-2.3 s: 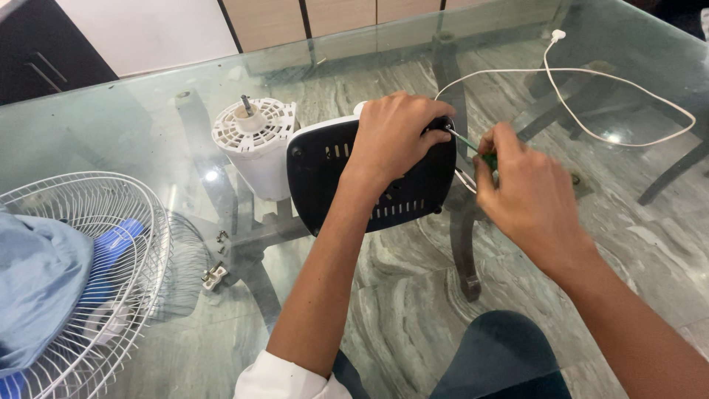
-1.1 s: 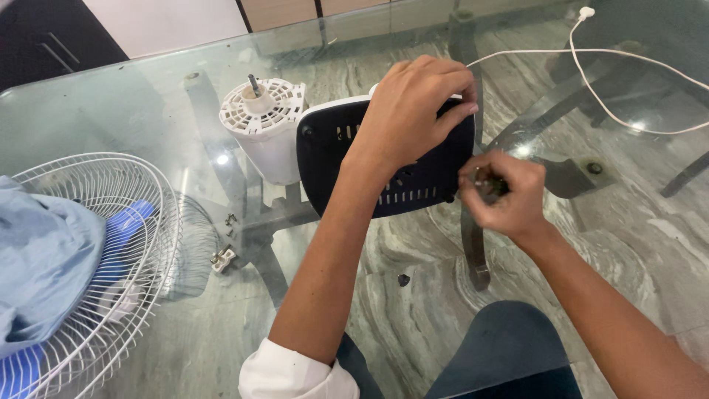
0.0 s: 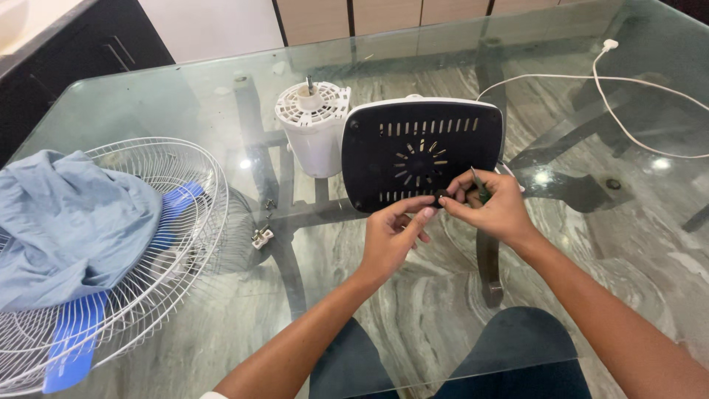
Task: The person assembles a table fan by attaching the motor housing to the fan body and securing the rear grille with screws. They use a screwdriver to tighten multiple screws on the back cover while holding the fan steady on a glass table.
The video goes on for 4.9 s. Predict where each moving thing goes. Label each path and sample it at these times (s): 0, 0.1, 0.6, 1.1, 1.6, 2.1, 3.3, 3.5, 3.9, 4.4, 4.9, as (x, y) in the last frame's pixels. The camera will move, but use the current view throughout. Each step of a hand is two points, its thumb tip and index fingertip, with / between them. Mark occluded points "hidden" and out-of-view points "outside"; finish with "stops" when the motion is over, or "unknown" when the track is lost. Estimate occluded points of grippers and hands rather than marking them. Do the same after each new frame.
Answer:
green-handled screwdriver: (481, 187) (475, 195) (464, 201) (461, 206) (470, 209) (570, 155) (572, 158) (569, 160) (569, 159) (592, 150) (554, 181)
small black rubber foot: (440, 198) (437, 198) (429, 198) (427, 201) (435, 205) (534, 138) (548, 159) stops
left hand: (430, 214)/(434, 200) (428, 210)/(430, 196) (423, 205)/(424, 193) (420, 202)/(425, 202) (429, 205)/(431, 207) (426, 202)/(428, 202) (429, 205)/(429, 198) (429, 204)/(427, 198) (428, 205)/(428, 197) (435, 213)/(434, 206) (455, 224)/(444, 222)
right hand: (446, 201)/(452, 195) (444, 206)/(449, 197) (434, 209)/(437, 196) (431, 212)/(428, 191) (436, 212)/(439, 195) (530, 147)/(539, 140) (548, 168)/(550, 152) (548, 167)/(546, 153) (551, 168)/(545, 153) (571, 160)/(573, 147) (550, 193)/(539, 178)

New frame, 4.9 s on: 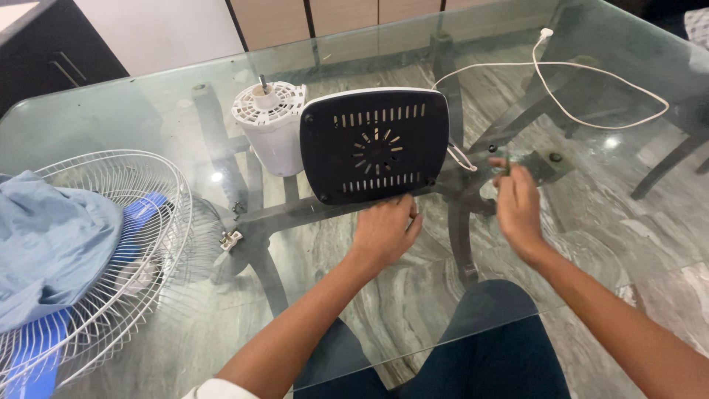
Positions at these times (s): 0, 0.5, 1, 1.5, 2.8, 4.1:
table fan body with black vented base: (376, 147) (376, 147) (376, 147) (366, 144) (359, 140) (357, 136)
green-handled screwdriver: (507, 166) (466, 206) (466, 201) (485, 196) (456, 191) (449, 176)
left hand: (421, 215)/(410, 213) (432, 203)/(427, 200) (424, 189)/(443, 189) (408, 176)/(430, 174) (422, 164)/(442, 166) (426, 164)/(445, 168)
right hand: (505, 178)/(494, 165) (457, 209)/(459, 197) (459, 204)/(461, 189) (474, 194)/(476, 185) (447, 186)/(452, 180) (459, 196)/(452, 177)

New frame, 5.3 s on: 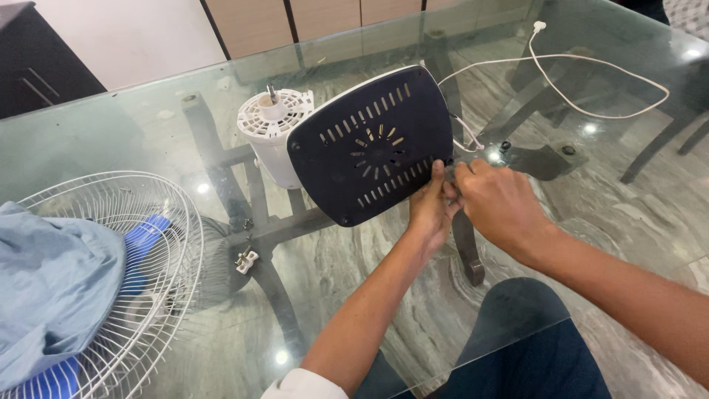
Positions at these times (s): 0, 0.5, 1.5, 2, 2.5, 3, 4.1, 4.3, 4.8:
green-handled screwdriver: (458, 177) (465, 178) (479, 180) (471, 184) hidden hidden hidden hidden (473, 185)
left hand: (439, 165)/(445, 183) (439, 168)/(440, 193) (442, 169)/(458, 176) (418, 163)/(447, 167) (423, 165)/(447, 165) (422, 164)/(448, 164) (430, 163)/(456, 171) stops
right hand: (469, 190)/(465, 173) (480, 189)/(471, 170) (473, 181)/(477, 181) (464, 184)/(464, 181) (458, 184)/(467, 188) (461, 191)/(461, 180) (460, 201)/(459, 188) (464, 209)/(458, 195) (464, 188)/(455, 166)

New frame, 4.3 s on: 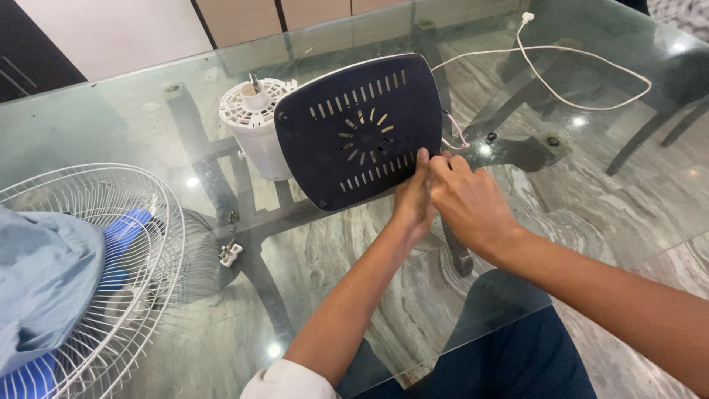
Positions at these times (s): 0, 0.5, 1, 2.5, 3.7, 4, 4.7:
table fan body with black vented base: (360, 133) (357, 137) (359, 135) (362, 134) (360, 134) (364, 132) (376, 122)
right hand: (455, 199)/(449, 185) (454, 177)/(445, 155) (454, 171)/(453, 157) (462, 172)/(454, 156) (459, 181)/(452, 172) (457, 184)/(454, 170) (455, 169)/(467, 176)

